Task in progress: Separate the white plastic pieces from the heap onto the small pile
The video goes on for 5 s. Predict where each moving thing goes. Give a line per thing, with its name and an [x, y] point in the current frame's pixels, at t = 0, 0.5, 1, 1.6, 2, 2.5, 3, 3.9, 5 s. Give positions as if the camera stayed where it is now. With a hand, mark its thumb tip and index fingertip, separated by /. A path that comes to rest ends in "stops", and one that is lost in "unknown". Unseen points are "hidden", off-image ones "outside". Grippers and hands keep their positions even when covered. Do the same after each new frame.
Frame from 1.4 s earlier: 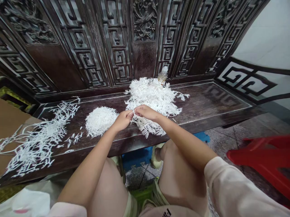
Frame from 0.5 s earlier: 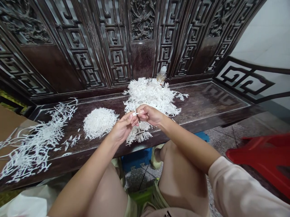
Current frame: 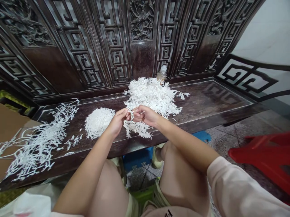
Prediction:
white plastic branched sprig: [138, 128] [137, 127] [137, 127] [139, 126] [136, 124] [139, 123] [137, 125] [143, 122] [139, 123]
left hand: [128, 109]/[127, 117] [116, 115]/[118, 117] [115, 113]/[115, 112] [133, 113]/[132, 115] [128, 111]/[126, 117] [129, 108]/[129, 115] [95, 113]/[96, 115] [141, 118]/[140, 117] [134, 111]/[131, 110]
right hand: [136, 111]/[141, 115] [135, 113]/[134, 118] [136, 112]/[134, 116] [133, 113]/[133, 118] [131, 114]/[133, 118] [133, 112]/[134, 118] [135, 115]/[134, 120] [134, 107]/[130, 108] [134, 110]/[135, 111]

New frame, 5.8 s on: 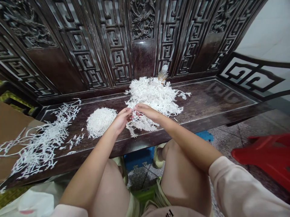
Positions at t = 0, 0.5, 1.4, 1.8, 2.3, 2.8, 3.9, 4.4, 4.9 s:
white plastic branched sprig: [141, 123] [140, 125] [140, 125] [146, 118] [139, 125] [140, 124] [138, 127] [139, 127] [140, 125]
left hand: [132, 109]/[132, 111] [135, 112]/[134, 113] [133, 112]/[131, 118] [130, 111]/[133, 114] [130, 114]/[131, 115] [136, 114]/[135, 111] [135, 113]/[133, 118] [135, 114]/[133, 118] [134, 110]/[134, 113]
right hand: [135, 108]/[136, 112] [135, 112]/[135, 116] [136, 112]/[139, 115] [145, 103]/[145, 110] [137, 114]/[136, 117] [136, 111]/[135, 111] [136, 116]/[137, 117] [136, 116]/[137, 118] [134, 112]/[137, 114]

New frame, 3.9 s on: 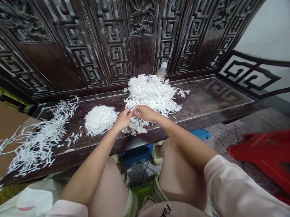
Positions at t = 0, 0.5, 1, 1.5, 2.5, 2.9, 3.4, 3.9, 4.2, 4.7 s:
left hand: [134, 111]/[132, 116] [134, 112]/[132, 116] [132, 107]/[133, 111] [128, 108]/[127, 112] [132, 111]/[133, 112] [134, 111]/[133, 115] [131, 109]/[132, 113] [133, 109]/[133, 112] [132, 109]/[133, 112] [130, 109]/[131, 114]
right hand: [135, 113]/[135, 115] [134, 113]/[136, 115] [133, 109]/[135, 112] [138, 105]/[140, 107] [135, 111]/[135, 111] [134, 111]/[134, 112] [131, 109]/[133, 110] [132, 110]/[133, 113] [132, 107]/[134, 111] [138, 101]/[137, 105]

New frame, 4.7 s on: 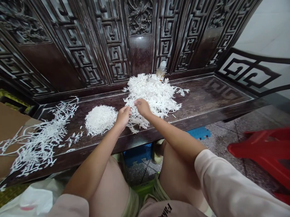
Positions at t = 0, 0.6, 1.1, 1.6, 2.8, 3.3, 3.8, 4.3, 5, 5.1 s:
white plastic branched sprig: [138, 119] [147, 115] [145, 116] [138, 120] [134, 123] [134, 124] [134, 124] [134, 123] [146, 112] [144, 114]
left hand: [130, 109]/[131, 113] [113, 109]/[113, 113] [113, 111]/[112, 117] [106, 117]/[103, 117] [132, 109]/[132, 111] [131, 109]/[131, 111] [130, 107]/[131, 110] [130, 107]/[131, 111] [100, 104]/[101, 107] [97, 108]/[99, 109]
right hand: [138, 100]/[137, 104] [145, 99]/[146, 103] [142, 102]/[144, 105] [136, 107]/[136, 108] [131, 107]/[132, 108] [131, 107]/[133, 109] [131, 107]/[133, 111] [130, 107]/[132, 112] [149, 93]/[150, 96] [146, 95]/[146, 99]

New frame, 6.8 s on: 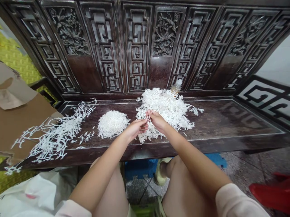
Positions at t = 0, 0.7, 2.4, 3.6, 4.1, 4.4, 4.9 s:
left hand: [148, 118]/[147, 122] [139, 113]/[139, 116] [145, 124]/[141, 121] [140, 121]/[138, 119] [144, 119]/[141, 119] [143, 120]/[141, 119] [145, 121]/[142, 121]
right hand: [148, 110]/[147, 116] [147, 119]/[141, 114] [147, 118]/[149, 122] [148, 112]/[146, 117] [145, 116]/[148, 116] [142, 119]/[143, 119] [142, 118]/[141, 121]

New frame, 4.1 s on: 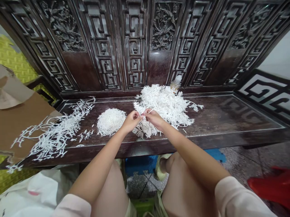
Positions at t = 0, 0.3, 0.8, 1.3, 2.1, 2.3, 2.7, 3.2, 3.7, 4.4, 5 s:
white plastic branched sprig: [145, 128] [145, 128] [145, 129] [145, 130] [150, 126] [146, 130] [145, 130] [145, 130] [142, 130] [153, 124] [146, 127]
left hand: [143, 116]/[139, 116] [141, 117]/[140, 117] [143, 118]/[141, 118] [145, 119]/[142, 120] [139, 116]/[139, 117] [141, 116]/[139, 114] [143, 115]/[140, 117] [144, 116]/[143, 121] [144, 114]/[140, 120] [133, 111]/[131, 117] [120, 113]/[119, 110]
right hand: [143, 113]/[146, 113] [140, 117]/[142, 116] [140, 115]/[139, 118] [144, 115]/[145, 116] [147, 111]/[149, 115] [143, 114]/[144, 118] [142, 113]/[144, 116] [142, 111]/[143, 116] [142, 111]/[143, 113] [152, 108]/[155, 110] [143, 116]/[146, 116]

